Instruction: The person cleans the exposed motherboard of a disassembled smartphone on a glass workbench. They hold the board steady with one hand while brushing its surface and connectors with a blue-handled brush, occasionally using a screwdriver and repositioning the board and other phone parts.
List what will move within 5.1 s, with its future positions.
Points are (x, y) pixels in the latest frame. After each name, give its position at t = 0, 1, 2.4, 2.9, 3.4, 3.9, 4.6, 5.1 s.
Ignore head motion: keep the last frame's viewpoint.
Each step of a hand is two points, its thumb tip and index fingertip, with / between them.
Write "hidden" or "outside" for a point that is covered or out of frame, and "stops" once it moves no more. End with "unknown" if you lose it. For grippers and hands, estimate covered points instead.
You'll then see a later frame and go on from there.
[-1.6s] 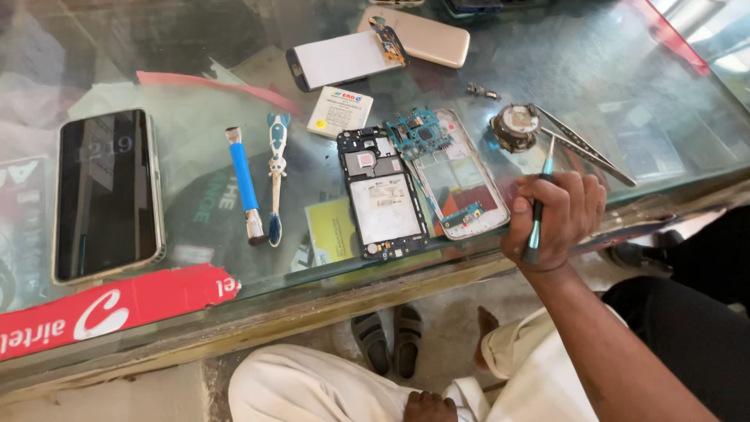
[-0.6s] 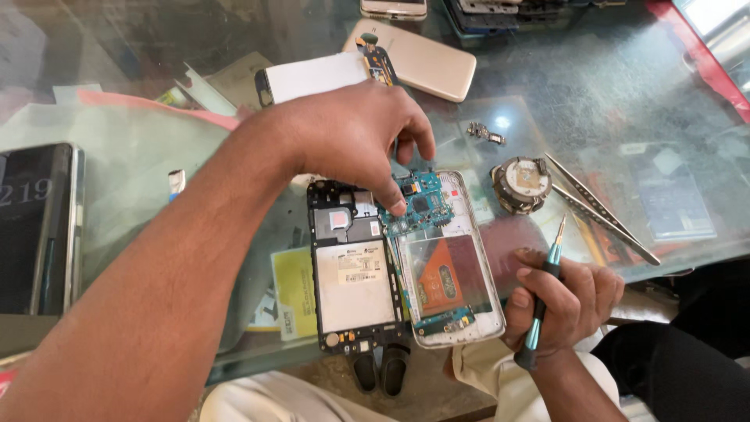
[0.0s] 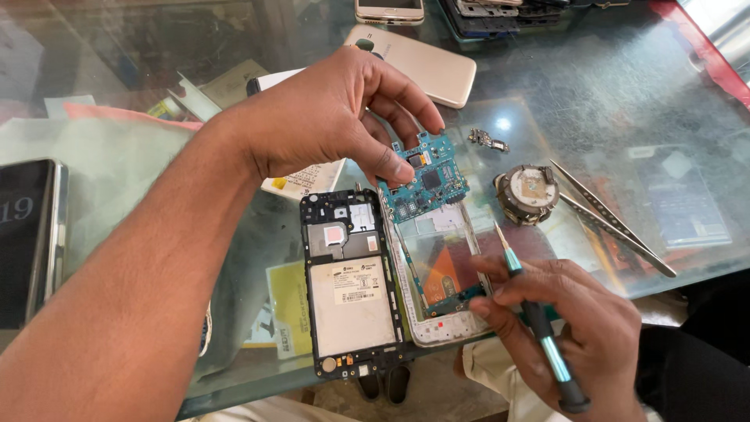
blue-green phone motherboard: (424, 182) (422, 159) (441, 259) (441, 270) (444, 284) (435, 287) (424, 287) (422, 285)
black and teal screwdriver: (539, 322) (508, 286) (572, 298) (545, 337) (547, 351) (559, 344) (567, 341) (505, 366)
silver-white phone midframe: (438, 267) (425, 204) (395, 142) stops
left hand: (402, 186)/(434, 139) (402, 144)/(431, 90) (431, 247)/(462, 217) (420, 258)/(452, 219) (408, 283)/(460, 238) (422, 243)/(437, 217) (420, 235)/(434, 223) (408, 224)/(446, 230)
right hand: (479, 301)/(507, 292) (497, 294)/(482, 271) (559, 243)/(524, 181) (500, 306)/(519, 288) (494, 309)/(512, 298) (509, 308)/(521, 291) (517, 306)/(527, 283) (461, 311)/(462, 283)

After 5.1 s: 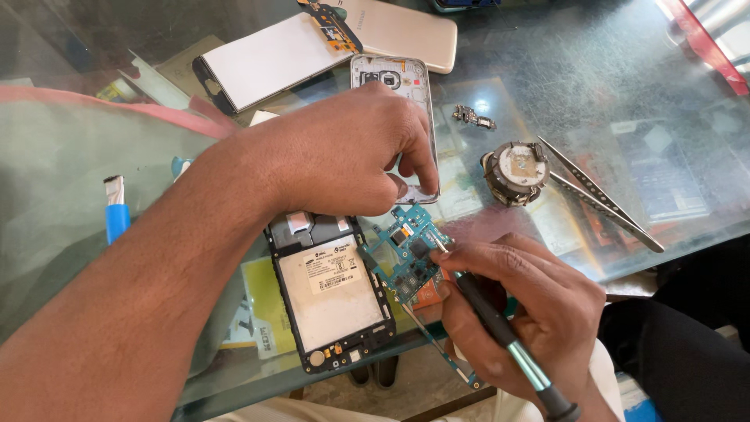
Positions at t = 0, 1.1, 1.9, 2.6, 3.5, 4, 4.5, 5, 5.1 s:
blue-green phone motherboard: (408, 253) (421, 247) (416, 251) (423, 241) (426, 253) (426, 253) (426, 253) (428, 248) (428, 248)
black and teal screwdriver: (499, 328) (514, 298) (500, 309) (535, 284) (565, 295) (571, 286) (569, 289) (611, 297) (614, 302)
small black camera module: hidden (433, 243) (433, 243) hidden (470, 237) (359, 188) (261, 144) hidden hidden
left hand: (390, 189)/(430, 194) (397, 237)/(447, 204) (395, 247)/(439, 216) (398, 223)/(445, 199) (458, 237)/(461, 224) (318, 160)/(336, 156) (247, 139)/(272, 121) (403, 226)/(417, 198) (402, 236)/(419, 202)
right hand: (451, 276)/(450, 246) (465, 261)/(476, 244) (455, 261)/(475, 244) (465, 237)/(481, 224) (480, 242)/(506, 231) (499, 240)/(517, 224) (501, 246)/(517, 225) (546, 252)/(521, 224) (551, 259)/(512, 232)

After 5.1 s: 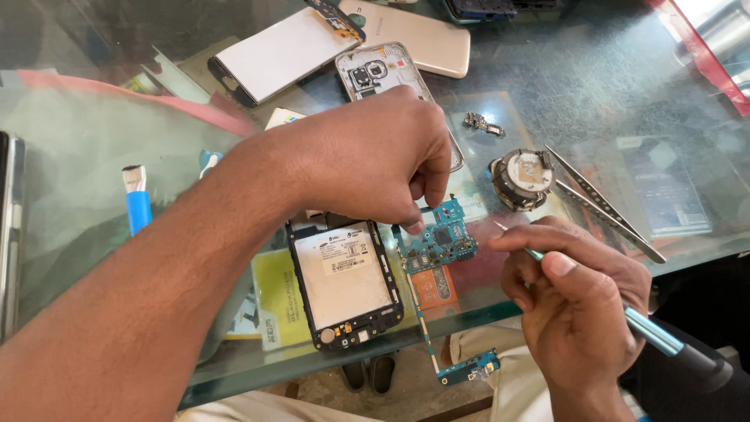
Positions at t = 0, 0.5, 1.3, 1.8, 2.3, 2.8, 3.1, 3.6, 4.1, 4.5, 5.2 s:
blue-green phone motherboard: (436, 240) (425, 229) (428, 222) (432, 215) (443, 208) (479, 197) (462, 196) (454, 199) (454, 203) (448, 203) (448, 202)
black and teal screwdriver: (609, 305) (577, 274) (575, 275) (604, 273) (596, 279) (599, 279) (591, 275) (586, 274) (584, 275) stops
left hand: (410, 232)/(427, 201) (398, 218)/(410, 187) (383, 234)/(454, 189) (398, 204)/(412, 195) (412, 196)/(427, 185) (423, 171)/(486, 173) (404, 151)/(488, 129) (402, 159)/(477, 149) (404, 162)/(475, 154) (403, 166)/(482, 136) (402, 167)/(472, 142)
right hand: (551, 261)/(515, 234) (527, 262)/(540, 225) (529, 230)/(519, 221) (611, 241)/(545, 216) (537, 240)/(525, 229) (497, 252)/(534, 241) (498, 243)/(532, 236) (494, 242)/(527, 233) (490, 242)/(524, 235) stops

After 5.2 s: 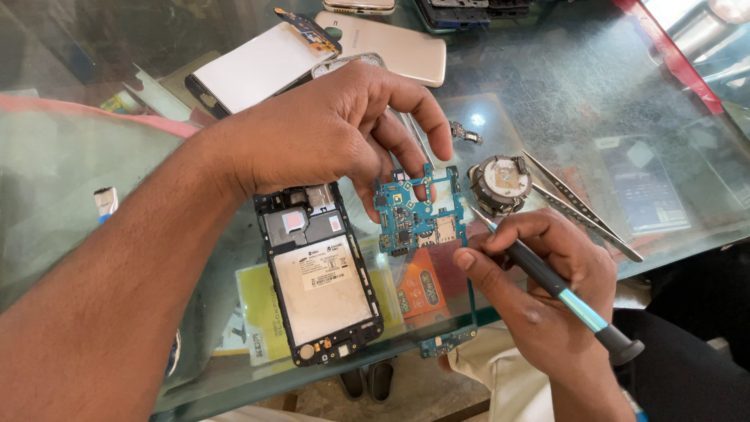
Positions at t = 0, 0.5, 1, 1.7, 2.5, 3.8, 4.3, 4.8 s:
blue-green phone motherboard: (418, 217) (416, 216) (416, 217) (417, 219) (415, 213) (399, 217) stops
black and teal screwdriver: (551, 282) (550, 282) (546, 282) (546, 283) (549, 279) (495, 247) (475, 225) (458, 190)
left hand: (371, 184)/(440, 156) (364, 180)/(430, 179) (374, 181)/(428, 179) (380, 181)/(430, 179) (427, 177)/(411, 182) (358, 73)/(328, 67) (228, 123)/(196, 114) (147, 221)/(119, 158)
right hand: (465, 251)/(494, 243) (465, 249)/(495, 242) (465, 249)/(490, 242) (463, 251)/(489, 244) (474, 250)/(492, 240) (497, 263)/(488, 205) (473, 239)/(487, 228) (460, 248)/(467, 230)

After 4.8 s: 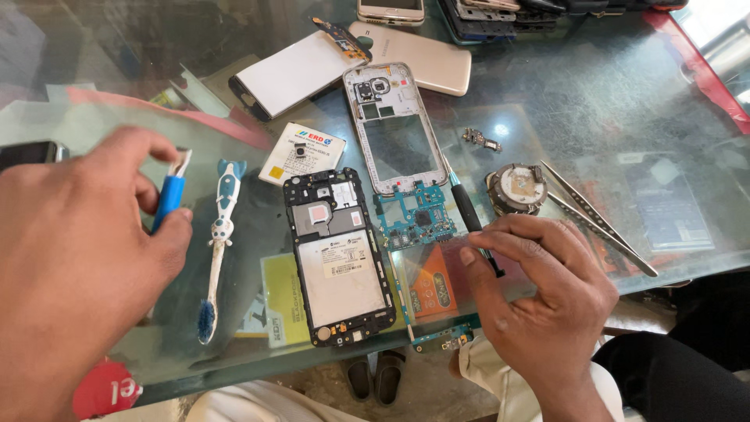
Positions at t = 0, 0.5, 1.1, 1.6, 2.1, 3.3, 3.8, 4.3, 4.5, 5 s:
blue-green phone motherboard: (416, 218) (416, 218) (421, 215) (426, 207) stops
blue-handled brush: (169, 205) (592, 269) (589, 251) (526, 286) (513, 269) (510, 241) (523, 242) (519, 248) (519, 245) (510, 254)
left hand: (191, 207)/(172, 150) (572, 262)/(620, 178) (376, 242)/(415, 204) (396, 222)/(432, 194) (403, 225)/(443, 196) stops
right hand: (473, 250)/(480, 234) (514, 281)/(533, 287) (474, 252)/(487, 233) (491, 260)/(497, 235) (477, 258)/(477, 233) (488, 248)/(500, 226) (500, 246)/(520, 221) (491, 249)/(510, 225) (490, 242)/(510, 222) (489, 252)/(504, 231)

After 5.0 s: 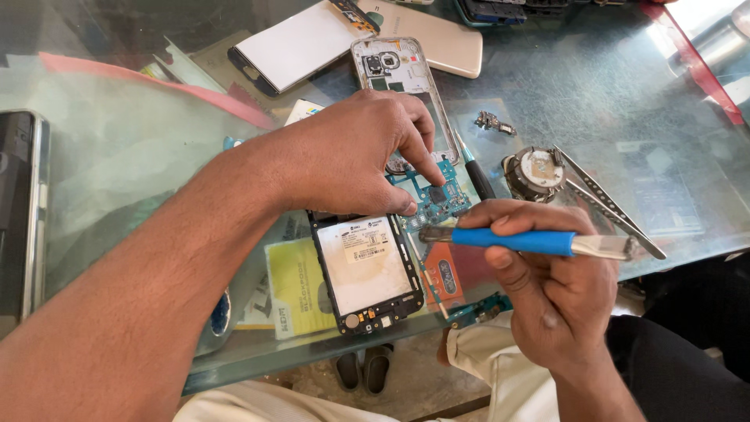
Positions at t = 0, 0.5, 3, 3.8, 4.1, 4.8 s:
blue-handled brush: (524, 240) (538, 226) (364, 4) (444, 6) outside outside
clear PCB cleaner spray bottle: hidden hidden hidden (548, 263) (528, 202) (478, 233)
left hand: (406, 215)/(442, 186) (403, 213)/(437, 184) (408, 56)/(354, 50) (446, 213)/(446, 90) (445, 182)/(444, 66) (422, 167)/(471, 48)

